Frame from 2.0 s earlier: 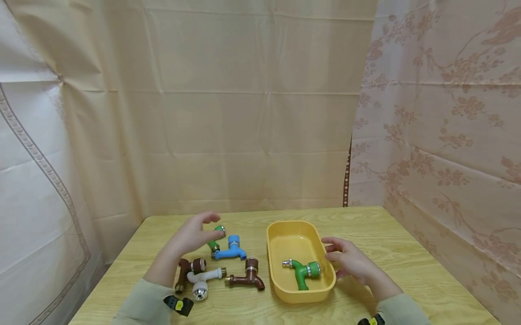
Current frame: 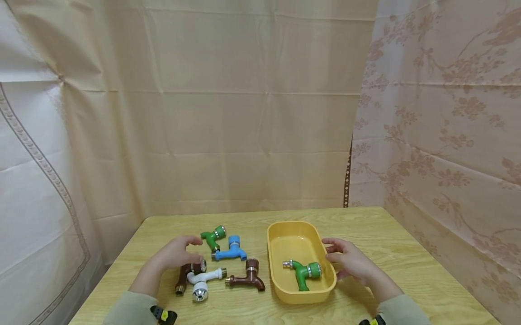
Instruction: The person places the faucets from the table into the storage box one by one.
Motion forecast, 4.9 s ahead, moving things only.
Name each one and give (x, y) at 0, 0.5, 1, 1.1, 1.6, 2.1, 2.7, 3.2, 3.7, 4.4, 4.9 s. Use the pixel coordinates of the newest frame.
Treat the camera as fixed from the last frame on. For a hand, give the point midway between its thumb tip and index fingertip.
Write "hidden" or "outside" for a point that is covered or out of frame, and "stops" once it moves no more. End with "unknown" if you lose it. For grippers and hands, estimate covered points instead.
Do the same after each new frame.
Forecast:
brown faucet: (186, 271) (186, 271) (186, 274) (186, 274) (186, 274) (186, 273) (186, 272) (185, 271) (185, 266) (183, 256) (183, 250)
left hand: (204, 252) (205, 259) (204, 263) (204, 263) (201, 264) (201, 265) (201, 265) (200, 262) (199, 261) (198, 254) (199, 249)

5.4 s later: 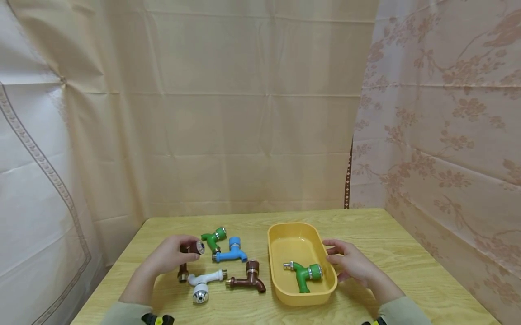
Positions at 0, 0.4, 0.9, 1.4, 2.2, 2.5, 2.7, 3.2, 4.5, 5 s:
brown faucet: (186, 252) (189, 252) (191, 250) (201, 246) (219, 242) (227, 240) (231, 240) (239, 239) (261, 239) (270, 242)
left hand: (202, 249) (204, 249) (206, 247) (216, 244) (235, 239) (242, 238) (246, 238) (255, 237) (276, 240) (284, 242)

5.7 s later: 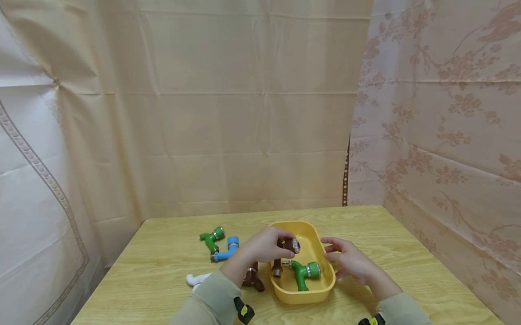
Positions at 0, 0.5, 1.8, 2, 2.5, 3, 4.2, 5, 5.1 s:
brown faucet: (282, 247) (286, 251) (290, 266) (287, 272) (283, 270) stops
left hand: (296, 249) (300, 252) (302, 264) (303, 261) (302, 258) (301, 255) (286, 248) (267, 242) (265, 242)

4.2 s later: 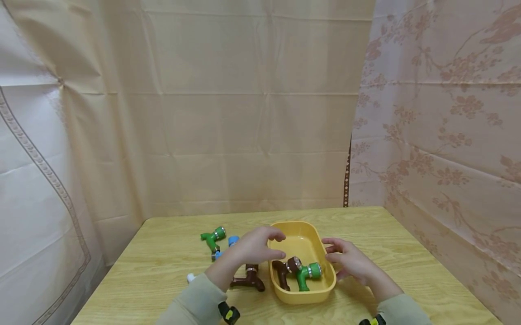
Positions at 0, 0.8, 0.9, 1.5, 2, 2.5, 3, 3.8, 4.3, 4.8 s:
left hand: (287, 248) (268, 242) (266, 242) (254, 240) (244, 243) (235, 247) (226, 251) (217, 262) (214, 269) (211, 278)

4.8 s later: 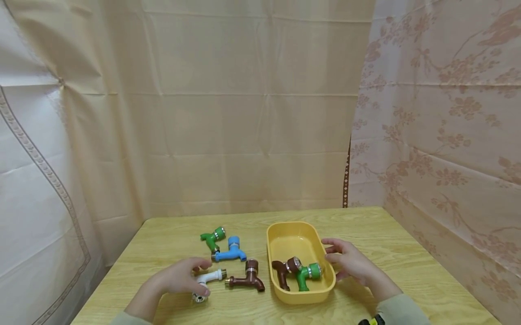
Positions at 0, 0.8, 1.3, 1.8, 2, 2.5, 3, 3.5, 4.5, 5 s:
white faucet: (204, 280) (202, 280) (203, 279) (202, 279) (202, 278) (202, 273) (201, 271) (204, 268) (220, 260) (233, 254)
left hand: (211, 279) (209, 284) (209, 286) (208, 286) (208, 286) (209, 282) (209, 278) (211, 276) (226, 266) (240, 260)

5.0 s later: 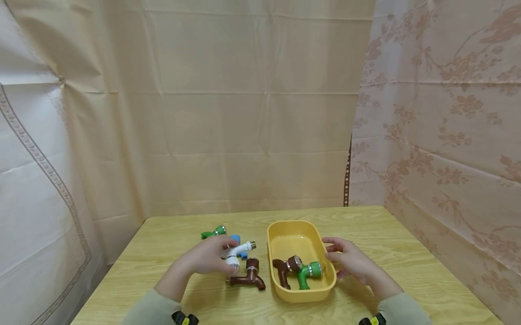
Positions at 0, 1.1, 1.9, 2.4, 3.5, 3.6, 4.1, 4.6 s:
white faucet: (234, 254) (263, 241) (278, 233) (283, 230) (294, 233) (294, 234) (295, 235) (298, 242)
left hand: (240, 258) (269, 247) (284, 238) (290, 235) (300, 240) stops

